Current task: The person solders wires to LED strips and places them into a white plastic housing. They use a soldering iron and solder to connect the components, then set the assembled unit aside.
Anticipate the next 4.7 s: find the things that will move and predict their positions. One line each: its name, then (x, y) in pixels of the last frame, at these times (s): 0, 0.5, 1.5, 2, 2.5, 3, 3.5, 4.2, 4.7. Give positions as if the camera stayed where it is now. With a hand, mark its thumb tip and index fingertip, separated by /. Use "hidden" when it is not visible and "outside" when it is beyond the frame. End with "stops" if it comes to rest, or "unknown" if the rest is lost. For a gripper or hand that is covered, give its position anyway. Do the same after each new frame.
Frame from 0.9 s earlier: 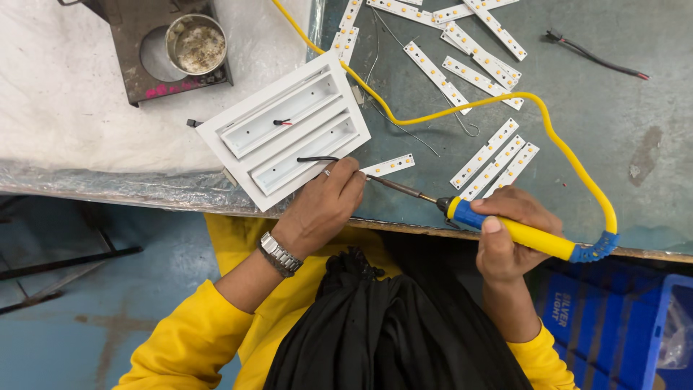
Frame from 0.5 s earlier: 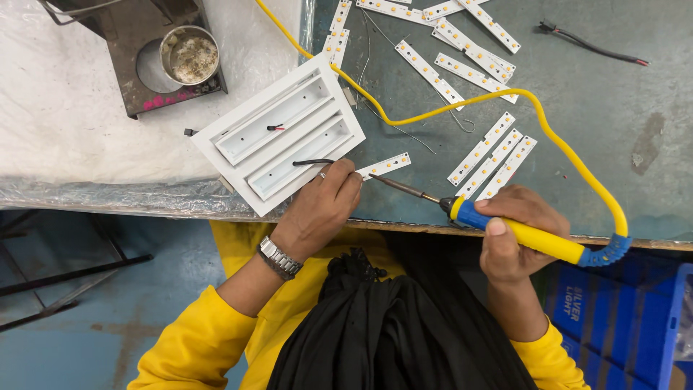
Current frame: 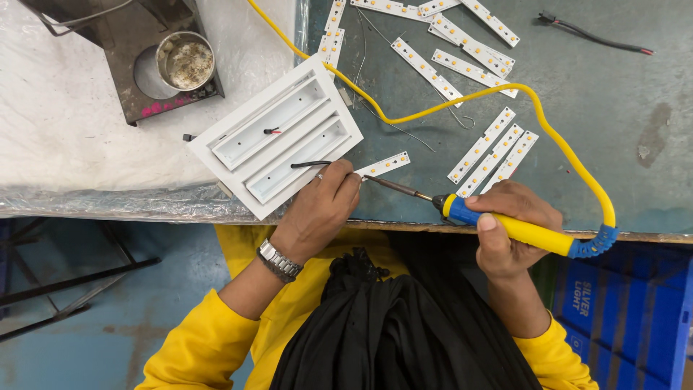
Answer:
yellow and blue soldering iron: (485, 218) (480, 228) (476, 234) (498, 225) (558, 202) (562, 203) (559, 198) (558, 193) (566, 189)
right hand: (482, 214)/(476, 200) (477, 221)/(469, 210) (475, 232)/(466, 218) (514, 229)/(507, 214) (573, 206)/(573, 199) (578, 206)/(576, 197) (578, 198)/(582, 190) (578, 191)/(571, 186) (601, 189)/(585, 184)

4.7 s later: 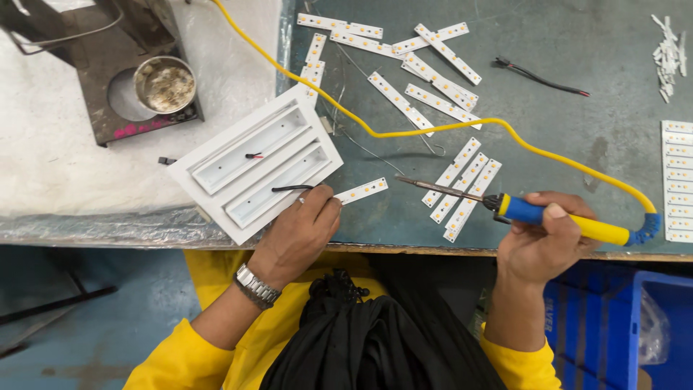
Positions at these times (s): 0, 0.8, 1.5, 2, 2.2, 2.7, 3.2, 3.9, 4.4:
yellow and blue soldering iron: (528, 213) (523, 190) (468, 234) (456, 243) (462, 246) (455, 245) (451, 246) stops
left hand: (333, 217)/(334, 209) (346, 205)/(345, 201) (338, 214)/(338, 205) (333, 217)/(334, 208) (331, 218)/(331, 208) (329, 219)/(331, 206) (328, 218)/(331, 206) stops
right hand: (558, 213)/(544, 209) (565, 188)/(541, 185) (483, 231)/(476, 219) (466, 243)/(457, 231) (474, 246)/(465, 230) (466, 245)/(456, 232) (458, 241)/(450, 231) (457, 242)/(449, 231) (451, 239)/(444, 226)

